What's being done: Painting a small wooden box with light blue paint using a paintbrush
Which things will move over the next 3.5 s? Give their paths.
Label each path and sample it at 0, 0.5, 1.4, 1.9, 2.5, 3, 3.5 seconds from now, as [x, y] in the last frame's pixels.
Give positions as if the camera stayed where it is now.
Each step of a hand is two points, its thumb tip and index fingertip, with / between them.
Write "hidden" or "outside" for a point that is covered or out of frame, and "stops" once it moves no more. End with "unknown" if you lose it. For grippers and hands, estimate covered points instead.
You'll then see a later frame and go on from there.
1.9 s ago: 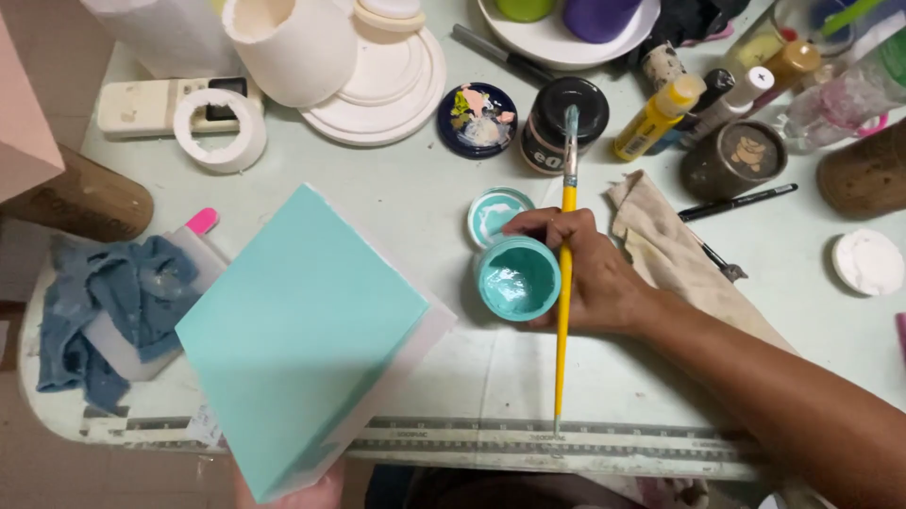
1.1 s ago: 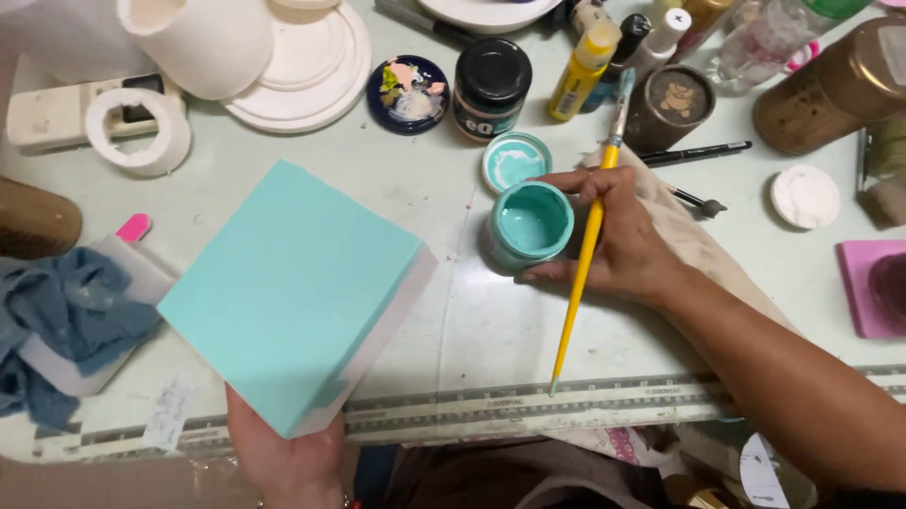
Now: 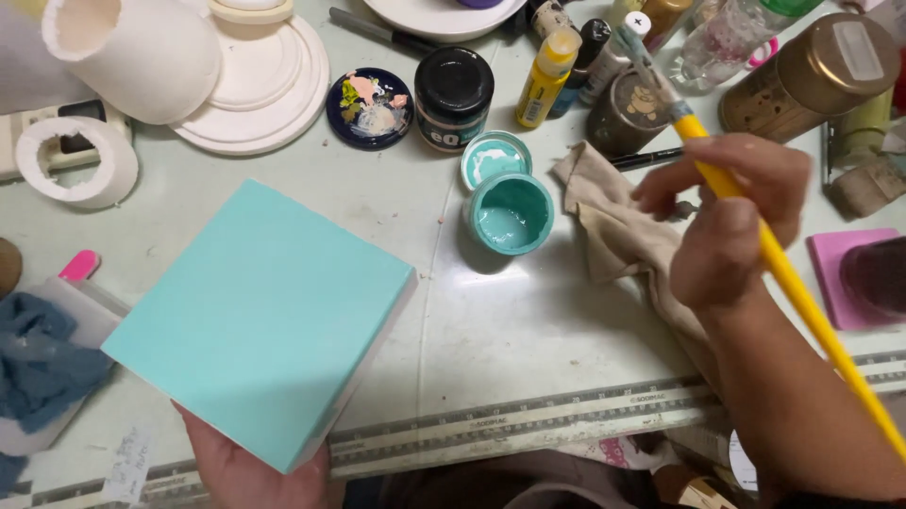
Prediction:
yellow-handled paintbrush: [764, 240] [695, 299] [694, 279] [697, 295] [693, 294] [693, 284] [696, 286]
right hand: [730, 205]/[709, 156] [581, 255]/[584, 243] [551, 224]/[561, 218] [550, 226]/[561, 228] [548, 227]/[561, 227] [549, 225]/[558, 220] [551, 223]/[562, 220]

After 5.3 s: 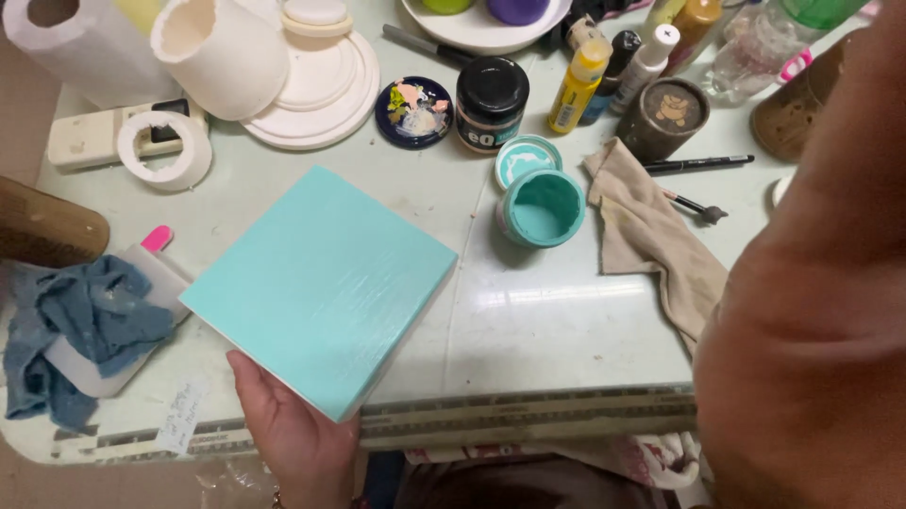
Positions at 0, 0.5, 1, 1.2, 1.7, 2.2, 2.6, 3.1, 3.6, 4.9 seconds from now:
light blue wooden box: [320, 288] [327, 295] [324, 278] [334, 284] [356, 296] [366, 303] [374, 295] [376, 273] stops
yellow-handled paintbrush: hidden hidden hidden [750, 253] [544, 394] [506, 398] [517, 362] [608, 339] [535, 455] outside
left hand: [233, 355]/[255, 294] [241, 354]/[274, 297] [238, 346]/[274, 285] [244, 341]/[269, 288] [260, 350]/[277, 293] [273, 359]/[295, 314] [292, 355]/[321, 305] [335, 349]/[353, 309] [333, 359]/[349, 329] [339, 375]/[348, 337]

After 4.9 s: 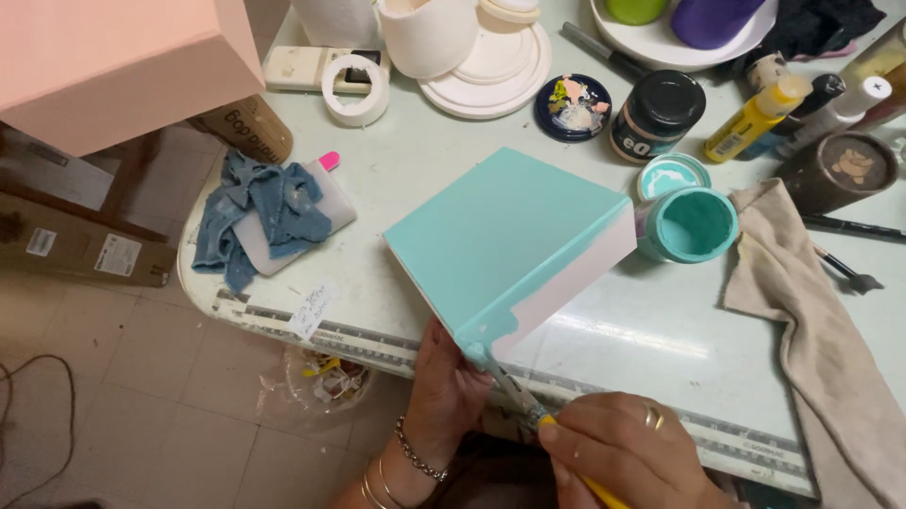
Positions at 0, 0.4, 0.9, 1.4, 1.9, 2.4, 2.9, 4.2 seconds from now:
yellow-handled paintbrush: [587, 476] [672, 448] [693, 436] [697, 443] [693, 446] [701, 424] [638, 429] [648, 459]
left hand: [454, 323]/[465, 294] [454, 325]/[477, 299] [458, 322]/[467, 294] [461, 320]/[468, 290] [473, 315]/[479, 282] [467, 313]/[471, 288] [466, 313]/[473, 283] [477, 327]/[475, 308]
right hand: [554, 451]/[545, 431] [601, 415]/[593, 399] [634, 393]/[640, 381] [626, 401]/[621, 384] [618, 409]/[612, 383] [648, 381]/[654, 367] [627, 393]/[622, 414] [589, 424]/[594, 397]

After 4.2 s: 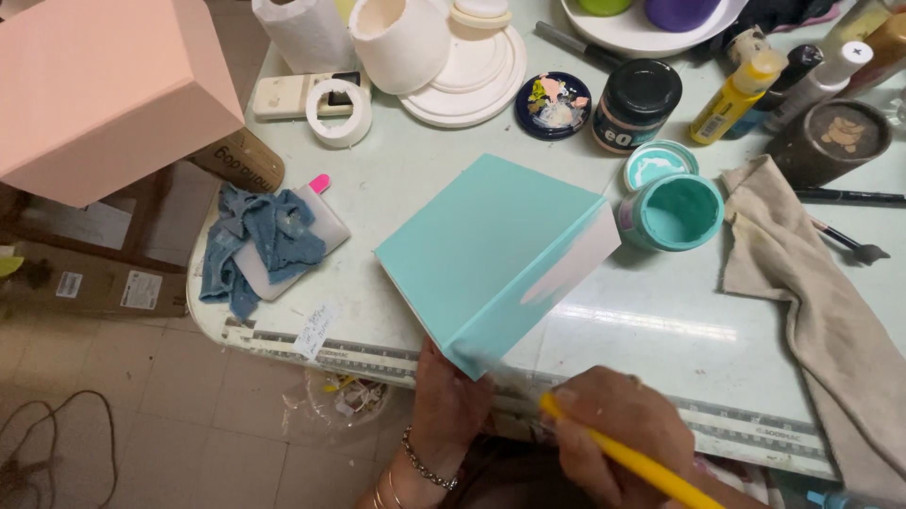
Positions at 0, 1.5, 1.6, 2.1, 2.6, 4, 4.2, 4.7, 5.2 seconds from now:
light blue wooden box: [495, 260] [493, 255] [492, 258] [493, 257] [488, 259] [474, 268] [464, 275] stops
yellow-handled paintbrush: [623, 452] [597, 478] [580, 480] [652, 449] [658, 458] [723, 452] [818, 417] outside [891, 279]
left hand: [469, 333]/[467, 314] [490, 348]/[466, 301] [456, 329]/[460, 311] [459, 322]/[462, 288] [455, 324]/[460, 301] [427, 341]/[446, 306] [425, 338]/[435, 303] [422, 347]/[432, 320] [427, 349]/[431, 316]
right hand: [565, 423]/[568, 395] [563, 450]/[552, 428] [551, 466]/[551, 437] [596, 416]/[593, 401] [599, 434]/[589, 410] [625, 412]/[619, 398] [673, 354]/[667, 334] [711, 198]/[718, 199] [701, 215]/[708, 213]

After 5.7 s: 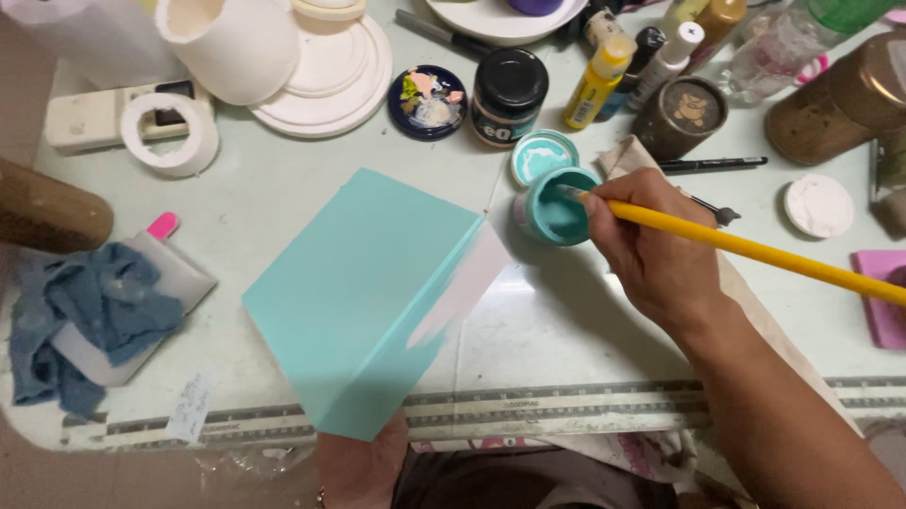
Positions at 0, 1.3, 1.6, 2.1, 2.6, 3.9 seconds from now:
yellow-handled paintbrush: [736, 245] [592, 456] [699, 337] [682, 354] [700, 385] [610, 417]
left hand: [341, 393]/[342, 363] [330, 383]/[340, 334] [334, 382]/[338, 347] [329, 387]/[336, 349] [322, 388]/[334, 348] [320, 395]/[335, 349]
right hand: [591, 201]/[603, 203] [514, 436]/[505, 409] [615, 298]/[619, 285] [582, 318]/[581, 302] [595, 322]/[596, 315] [559, 377]/[570, 363]

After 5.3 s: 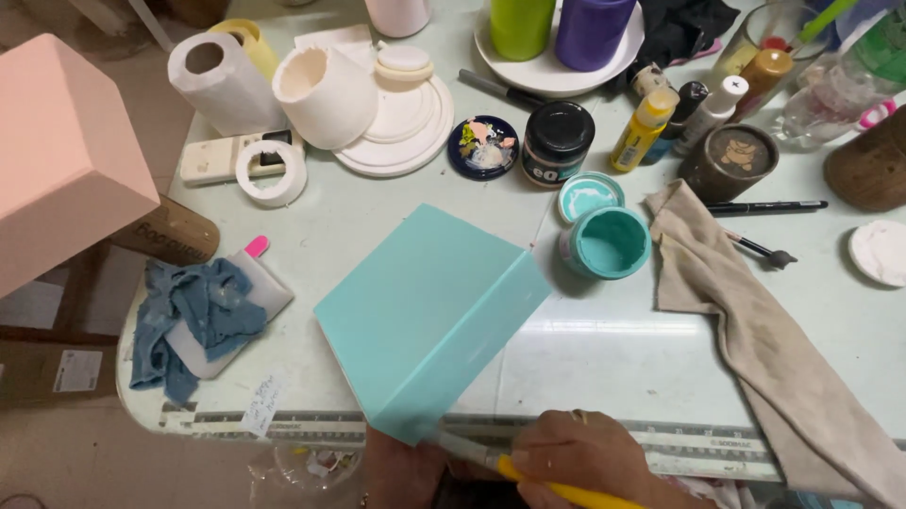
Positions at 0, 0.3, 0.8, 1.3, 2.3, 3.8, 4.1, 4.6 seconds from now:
yellow-handled paintbrush: [587, 498] [679, 389] [658, 426] [613, 507] [733, 417] outside [708, 391] [656, 469]
left hand: [438, 428]/[407, 381] [388, 395]/[393, 358] [380, 405]/[393, 364] [383, 406]/[397, 382] [384, 405]/[393, 371] [383, 400]/[413, 363] [390, 403]/[397, 370] [387, 402]/[401, 367]
right hand: [521, 487]/[521, 456] [636, 342]/[635, 329] [577, 399]/[573, 396] [527, 499]/[536, 494] [673, 363]/[684, 359] outside [644, 347]/[650, 340] [592, 443]/[572, 440]

